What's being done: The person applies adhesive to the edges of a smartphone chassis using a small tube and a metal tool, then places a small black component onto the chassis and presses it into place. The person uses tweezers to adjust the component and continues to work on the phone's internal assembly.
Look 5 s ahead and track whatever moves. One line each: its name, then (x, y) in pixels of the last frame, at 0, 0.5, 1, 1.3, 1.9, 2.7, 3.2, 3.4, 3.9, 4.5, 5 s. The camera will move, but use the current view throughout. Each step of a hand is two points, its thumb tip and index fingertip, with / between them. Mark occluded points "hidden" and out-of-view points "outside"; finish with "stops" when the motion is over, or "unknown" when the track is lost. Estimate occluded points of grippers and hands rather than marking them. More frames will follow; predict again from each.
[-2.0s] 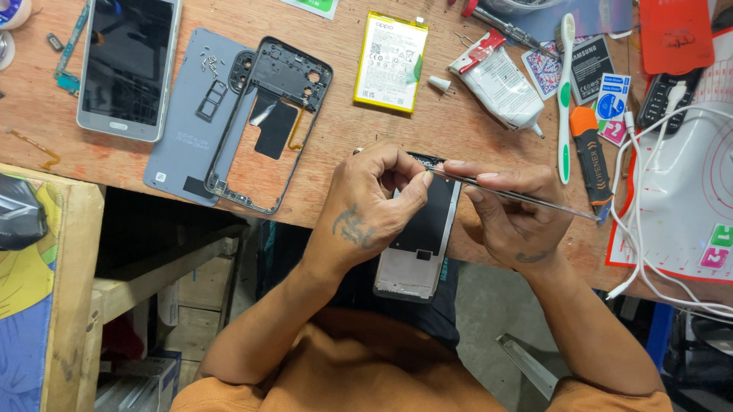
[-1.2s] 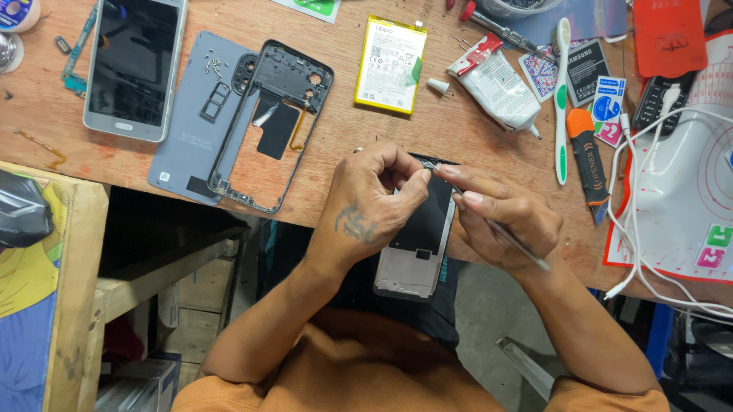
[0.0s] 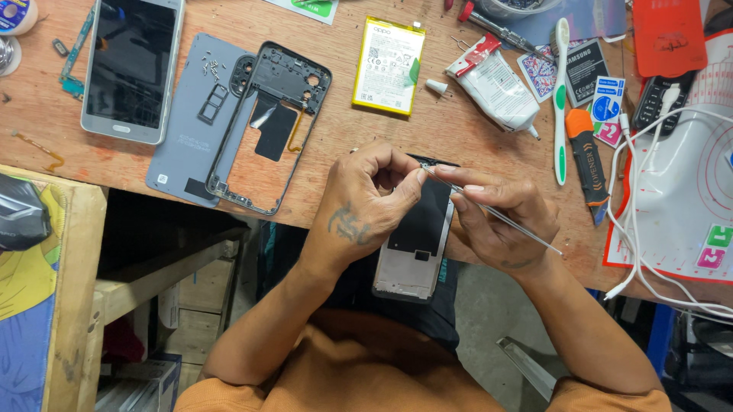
metal tweezers: (493, 212) (484, 230) (531, 194) (468, 166) (444, 173) (443, 172) (446, 173) (466, 154) (453, 165) (442, 172) (438, 177)
right hand: (454, 197)/(477, 187) (446, 202)/(458, 198) (482, 180)/(483, 169) (441, 172)/(441, 154) (438, 182)/(427, 164) (433, 179)/(434, 164) (431, 171)/(444, 156) (443, 159)/(451, 151) (440, 177)/(426, 161) (439, 182)/(426, 165) (431, 181)/(430, 168)

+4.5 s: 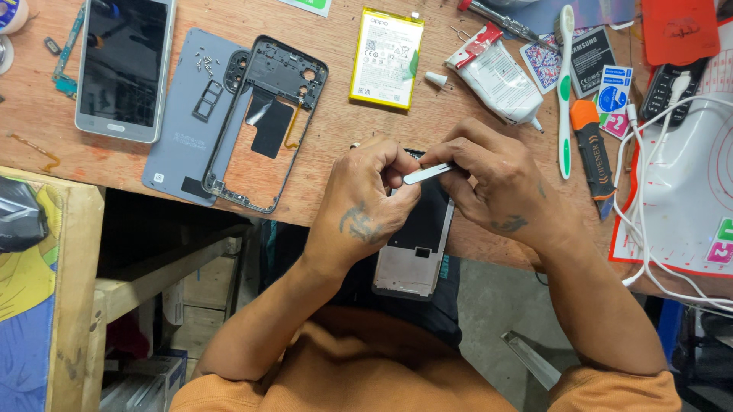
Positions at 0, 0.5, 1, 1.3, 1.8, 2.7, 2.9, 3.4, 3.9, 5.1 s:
metal tweezers: (443, 168) (439, 174) (433, 179) (462, 153) (493, 118) (558, 174) (525, 177) (510, 171) (510, 168) (505, 184)
small black component: hidden hidden hidden (423, 167) (423, 161) (432, 155) stops
left hand: (417, 180)/(412, 173) (428, 182)/(410, 179) (435, 183)/(409, 183) (425, 173)/(411, 181) (425, 164)/(416, 174) (427, 160)/(426, 158) (430, 160)/(430, 158) (432, 161)/(429, 161) (433, 162)/(429, 160) (432, 164)/(432, 152)
right hand: (439, 178)/(426, 162) (431, 178)/(431, 164) (424, 174)/(435, 160) (451, 161)/(452, 152) (485, 130)/(494, 127) (518, 168)/(538, 159) (490, 173)/(506, 164) (480, 172)/(493, 159) (479, 170)/(495, 160) (473, 180)/(494, 169)

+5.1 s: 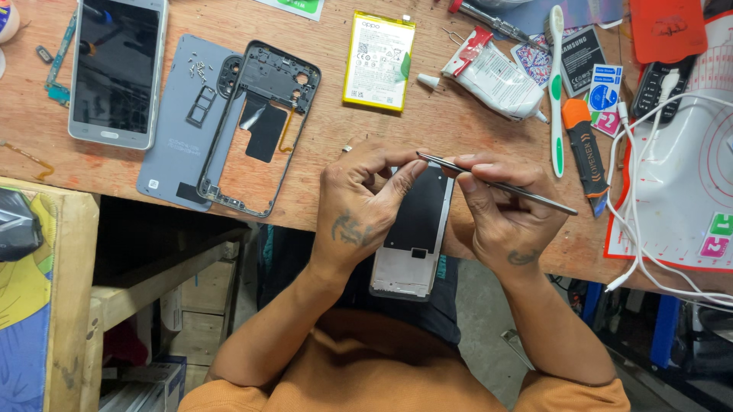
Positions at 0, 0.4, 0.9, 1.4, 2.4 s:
left hand: (422, 166)/(422, 154) (420, 166)/(420, 151) (411, 160)/(411, 137) (405, 167)/(409, 142) (419, 164)/(418, 155)

